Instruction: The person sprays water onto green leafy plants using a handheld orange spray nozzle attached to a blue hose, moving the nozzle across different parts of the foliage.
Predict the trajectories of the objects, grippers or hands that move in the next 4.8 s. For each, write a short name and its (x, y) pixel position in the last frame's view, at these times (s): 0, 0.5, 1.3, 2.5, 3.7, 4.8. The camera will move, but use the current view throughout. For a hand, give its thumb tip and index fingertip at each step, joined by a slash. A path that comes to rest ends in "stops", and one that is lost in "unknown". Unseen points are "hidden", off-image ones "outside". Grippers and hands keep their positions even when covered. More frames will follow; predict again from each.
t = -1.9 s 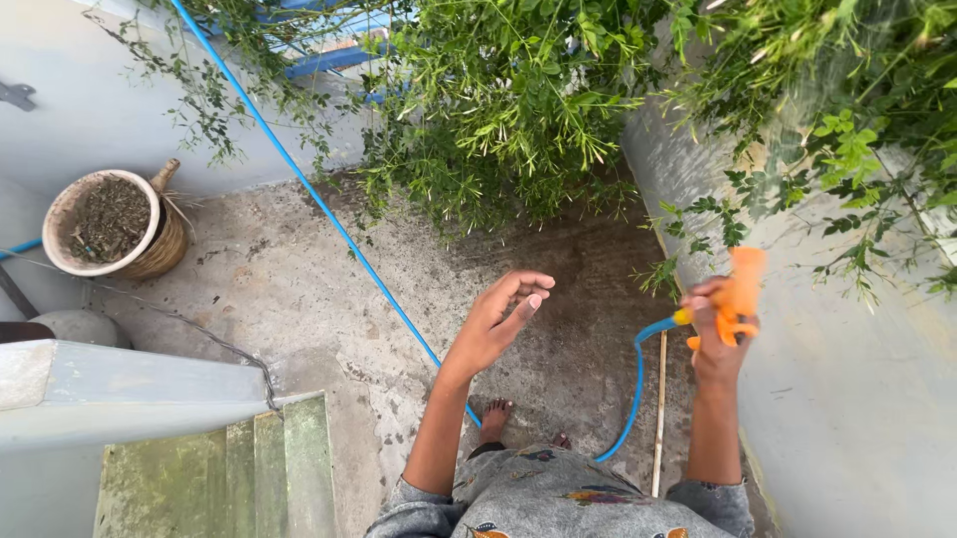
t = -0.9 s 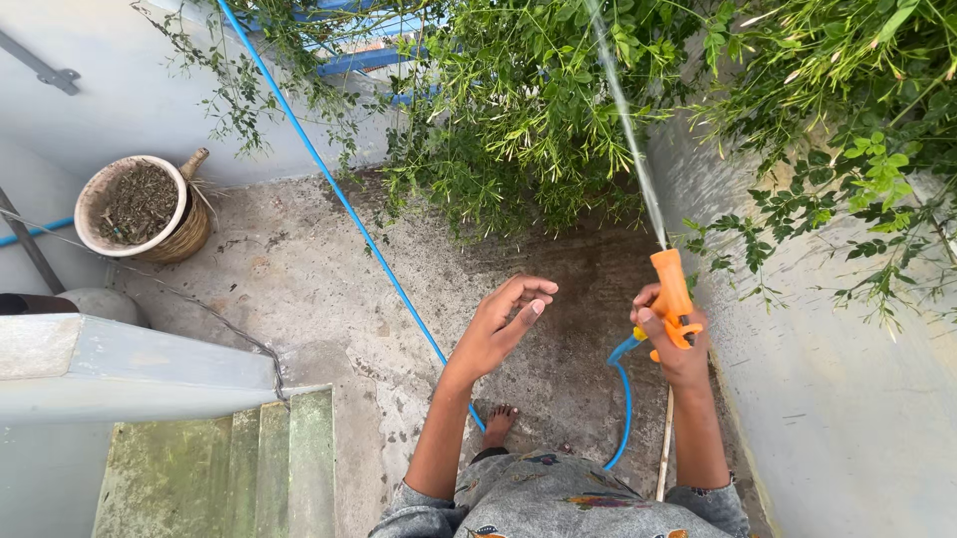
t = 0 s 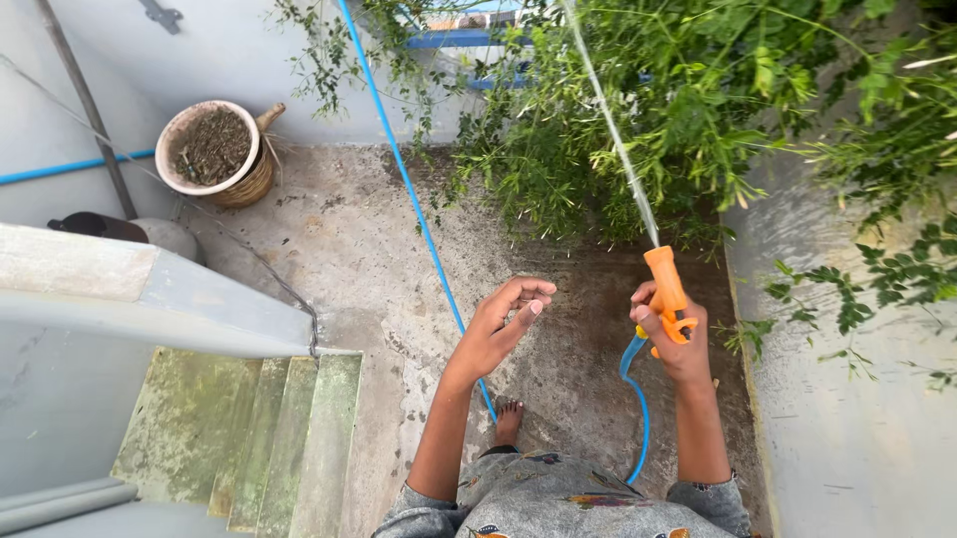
orange spray nozzle on blue hose: (668, 288) (645, 276) (628, 271) (639, 263) (571, 273) (561, 277)
left hand: (540, 303)/(550, 289) (521, 296)/(530, 280) (507, 296)/(519, 283) (455, 262)/(466, 247) (416, 276)/(429, 264) (410, 277)/(425, 265)
right hand: (641, 308)/(642, 296) (622, 298)/(623, 286) (605, 295)/(604, 281) (614, 296)/(612, 281) (556, 306)/(555, 297) (543, 306)/(543, 298)

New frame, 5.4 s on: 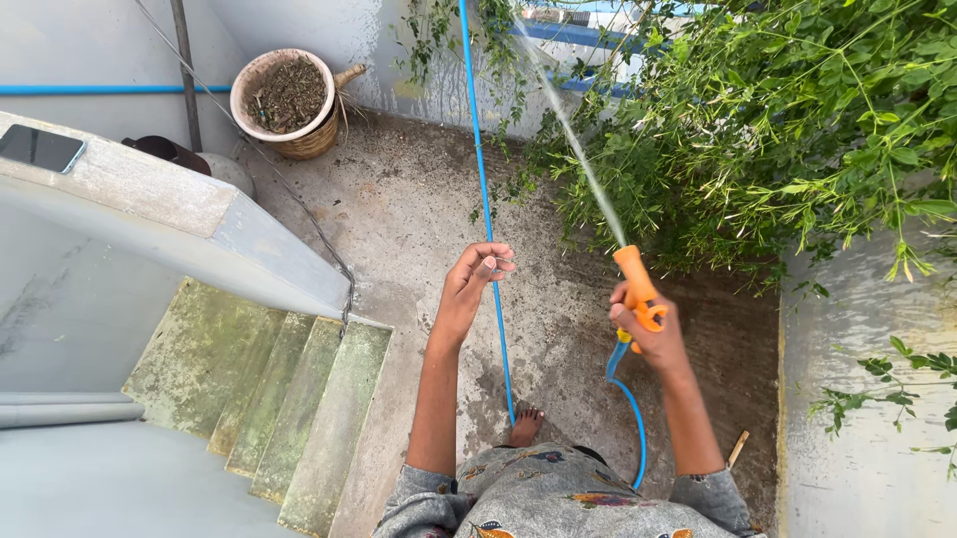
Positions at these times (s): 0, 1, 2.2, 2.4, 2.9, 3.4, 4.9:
orange spray nozzle on blue hose: (639, 284) (631, 269) (557, 177) (565, 170) (564, 130) (603, 155) (678, 147)
left hand: (490, 257)/(505, 248) (481, 254)/(496, 246) (466, 257)/(481, 255) (454, 263)/(470, 262) (454, 273)/(469, 271) (460, 272)/(475, 270) (466, 273)/(482, 269)
right hand: (614, 310)/(616, 300) (605, 300)/(606, 290) (533, 219)/(535, 210) (538, 205)/(540, 198) (539, 170)/(540, 162) (578, 185)/(581, 178) (642, 180)/(639, 174)

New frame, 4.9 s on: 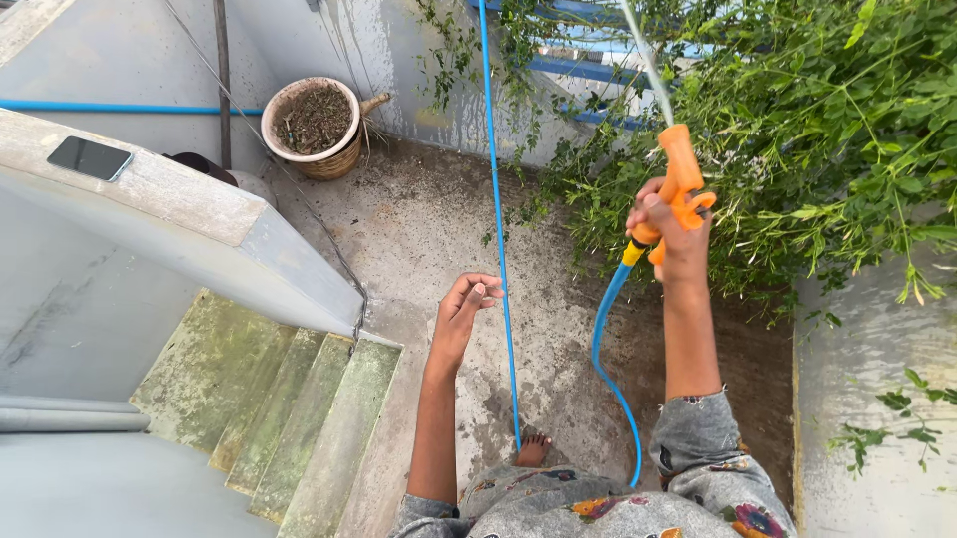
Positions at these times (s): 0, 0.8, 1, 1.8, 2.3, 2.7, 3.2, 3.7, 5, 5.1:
orange spray nozzle on blue hose: (683, 170) (764, 182) (774, 196) (828, 262) (850, 298) (882, 285) (831, 244) (902, 226) (867, 222) (861, 221)
left hand: (480, 285)/(494, 283) (495, 275)/(510, 274) (503, 275)/(517, 276) (567, 315)/(578, 320) (607, 331)/(615, 338) (608, 319)/(616, 327) (624, 297)/(632, 304) (633, 275)/(642, 281) (640, 262)/(648, 269) (637, 264)/(647, 270)
right hand: (650, 200)/(647, 195) (722, 205)/(721, 200) (730, 219)/(727, 214) (784, 275)/(781, 272) (806, 309)/(802, 302) (826, 294)/(823, 287) (788, 258)/(791, 253) (836, 237)/(848, 232) (793, 234)/(812, 230) (790, 238)/(810, 232)

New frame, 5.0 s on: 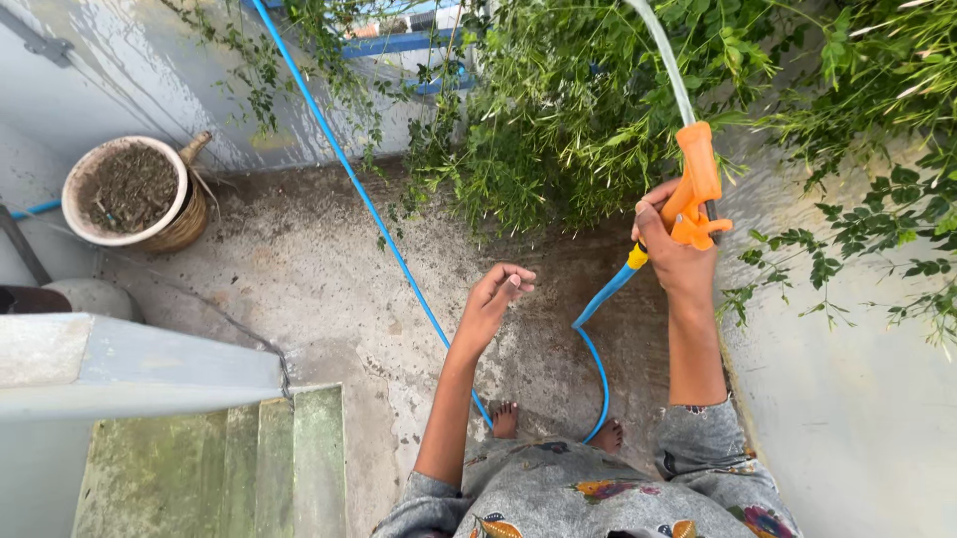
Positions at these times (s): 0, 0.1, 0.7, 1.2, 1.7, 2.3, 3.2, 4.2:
orange spray nozzle on blue hose: (697, 175) (692, 176) (677, 193) (686, 198) (664, 205) (742, 205) (808, 181) (705, 190)
left hand: (516, 275)/(528, 276) (514, 279)/(527, 278) (494, 296)/(507, 293) (488, 299)/(501, 295) (488, 294)/(502, 291) (500, 291)/(513, 289) (496, 281)/(510, 279) (557, 287)/(568, 283)
right hand: (639, 206)/(653, 197) (637, 213)/(652, 200) (626, 228)/(641, 211) (638, 227)/(647, 219) (626, 236)/(630, 230) (696, 229)/(704, 223) (746, 206)/(761, 195) (659, 221)/(667, 215)

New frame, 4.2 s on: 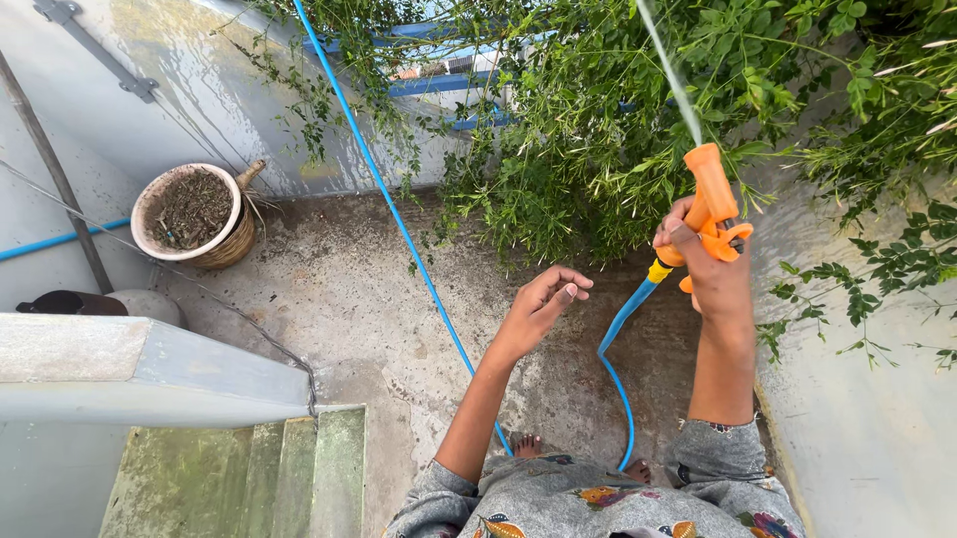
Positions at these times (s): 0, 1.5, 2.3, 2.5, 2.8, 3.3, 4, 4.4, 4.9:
orange spray nozzle on blue hose: (713, 194) (801, 208) (817, 217) (828, 219) (845, 233) (899, 284) (795, 210) (892, 167) (879, 186)
left hand: (574, 286)/(584, 284) (571, 287)/(583, 288) (580, 289)/(594, 293) (577, 289)/(591, 292) (571, 289)/(584, 291) (572, 291)/(585, 293) (580, 292)/(591, 295) (577, 291)/(588, 293) (602, 291)/(613, 295)
right hand: (670, 222)/(678, 217) (743, 231)/(754, 220) (763, 241)/(773, 231) (766, 238)/(776, 231) (777, 250)/(788, 243) (814, 287)/(820, 285) (750, 227)/(758, 221) (818, 192)/(832, 180) (819, 209)/(835, 188)

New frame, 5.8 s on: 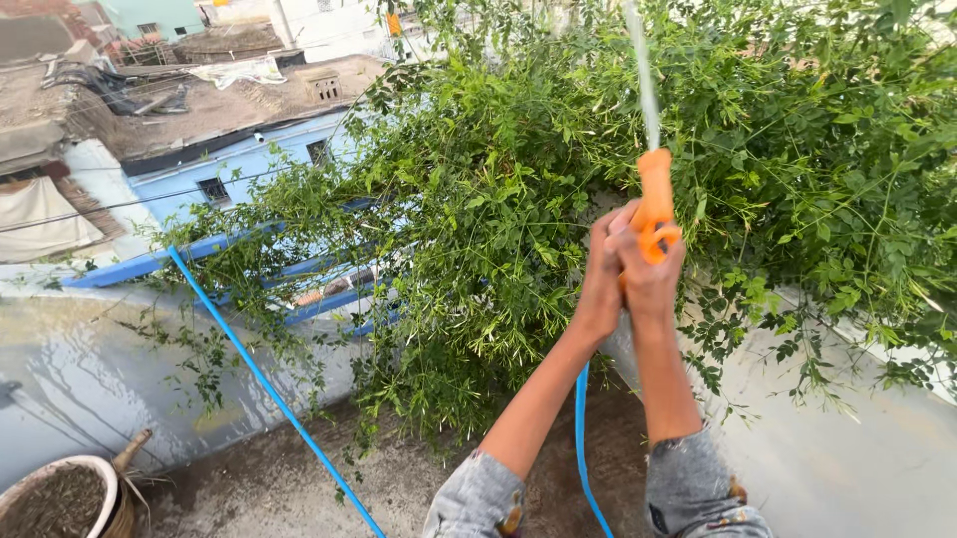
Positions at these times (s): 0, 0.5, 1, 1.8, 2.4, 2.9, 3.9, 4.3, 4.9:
orange spray nozzle on blue hose: (655, 199) (701, 117) (689, 147) (664, 177) (690, 159) (695, 185) (639, 265) (761, 339) (839, 478)
left hand: (620, 239)/(632, 205) (624, 161)/(660, 140) (625, 184)/(653, 163) (628, 191)/(623, 159) (648, 178)/(633, 130) (647, 204)/(640, 148) (622, 279)/(622, 260) (669, 365)/(666, 329) (630, 422)/(637, 417)
right hand: (618, 234)/(625, 221) (647, 149)/(657, 140) (643, 183)/(661, 143) (621, 229)/(633, 174) (629, 224)/(655, 153) (628, 241)/(659, 177) (608, 289)/(617, 270) (721, 341)/(725, 337) (790, 463)/(797, 465)

